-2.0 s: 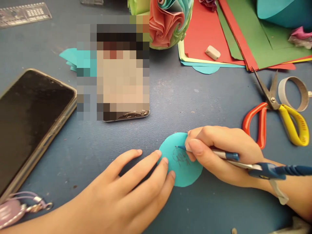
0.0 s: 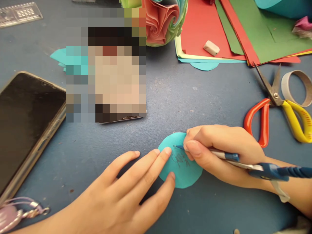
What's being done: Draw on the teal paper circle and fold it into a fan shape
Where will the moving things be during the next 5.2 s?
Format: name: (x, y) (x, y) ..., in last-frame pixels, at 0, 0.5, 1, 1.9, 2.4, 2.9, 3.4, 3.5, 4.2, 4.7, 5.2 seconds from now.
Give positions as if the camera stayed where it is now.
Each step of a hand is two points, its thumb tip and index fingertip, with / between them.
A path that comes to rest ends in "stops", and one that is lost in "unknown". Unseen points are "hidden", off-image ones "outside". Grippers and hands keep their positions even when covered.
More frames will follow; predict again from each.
blue and silver drawing compass with pencil: (243, 164) (250, 163) (247, 168) (249, 165) (249, 164) (242, 162) (244, 160) (244, 162) (246, 161) (244, 159) (241, 155)
right hand: (185, 144)/(207, 162) (190, 136)/(212, 160) (189, 141)/(218, 163) (191, 139)/(217, 160) (188, 138)/(209, 161) (186, 139)/(206, 159) (186, 138)/(208, 158) (185, 140)/(209, 158) (188, 140)/(216, 156) (187, 139)/(219, 156) (184, 137)/(208, 154)

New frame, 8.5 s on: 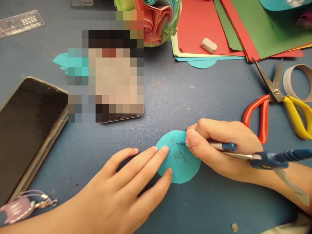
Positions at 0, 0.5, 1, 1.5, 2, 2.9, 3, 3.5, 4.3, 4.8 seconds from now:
blue and silver drawing compass with pencil: (242, 155) (243, 155) (264, 135) (277, 172) (259, 170) (246, 165) (247, 167) (247, 187) (242, 177) (261, 152)
left hand: (155, 195)/(169, 177) (155, 196)/(169, 176) (155, 193)/(172, 178) (158, 195)/(176, 180) (161, 200)/(176, 179) (158, 194)/(173, 176) (157, 195)/(173, 176) (156, 197)/(174, 178) (155, 200)/(174, 178) (155, 196)/(173, 178)
right hand: (184, 133)/(216, 150) (186, 132)/(218, 150) (202, 114)/(207, 127) (210, 149)/(208, 164) (212, 148)/(210, 164) (198, 141)/(203, 161) (198, 142)/(204, 162) (203, 160)/(209, 185) (198, 157)/(195, 168) (211, 137)/(206, 154)

